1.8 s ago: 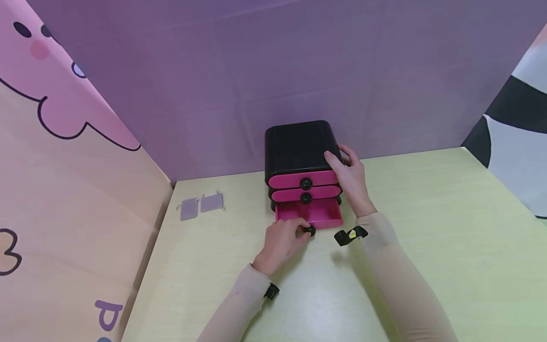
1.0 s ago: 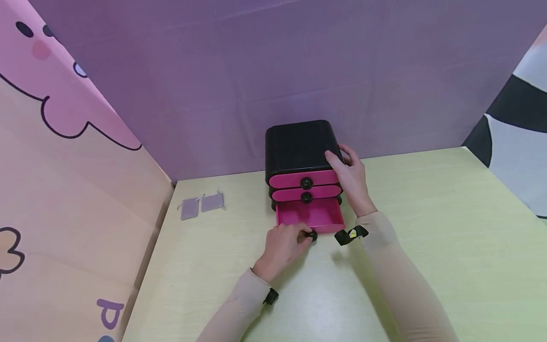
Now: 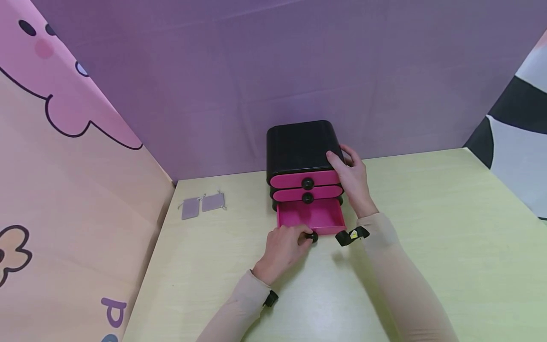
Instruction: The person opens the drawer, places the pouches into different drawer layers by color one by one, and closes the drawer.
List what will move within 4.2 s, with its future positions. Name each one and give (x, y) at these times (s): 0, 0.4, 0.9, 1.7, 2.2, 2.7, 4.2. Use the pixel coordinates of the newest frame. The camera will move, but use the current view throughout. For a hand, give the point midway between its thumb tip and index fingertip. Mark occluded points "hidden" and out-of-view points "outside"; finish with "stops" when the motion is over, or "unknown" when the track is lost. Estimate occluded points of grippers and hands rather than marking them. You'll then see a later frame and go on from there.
left hand: (320, 235) (319, 235) (309, 235) (288, 235) (256, 229) (234, 225) (205, 212)

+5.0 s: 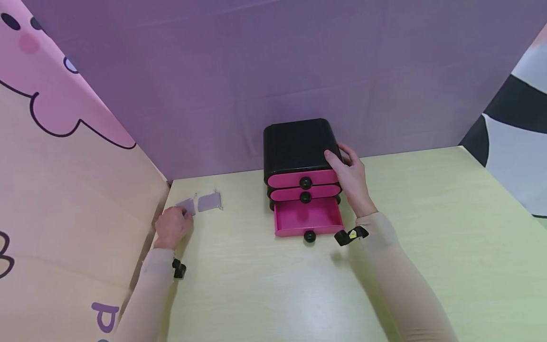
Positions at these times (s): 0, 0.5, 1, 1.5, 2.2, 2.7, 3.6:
gray drawstring pouch: (186, 207) (190, 209) (197, 208) (212, 205) (228, 210) (234, 211) (242, 215)
left hand: (202, 214) (204, 216) (209, 214) (218, 214) (235, 217) (241, 218) (248, 220)

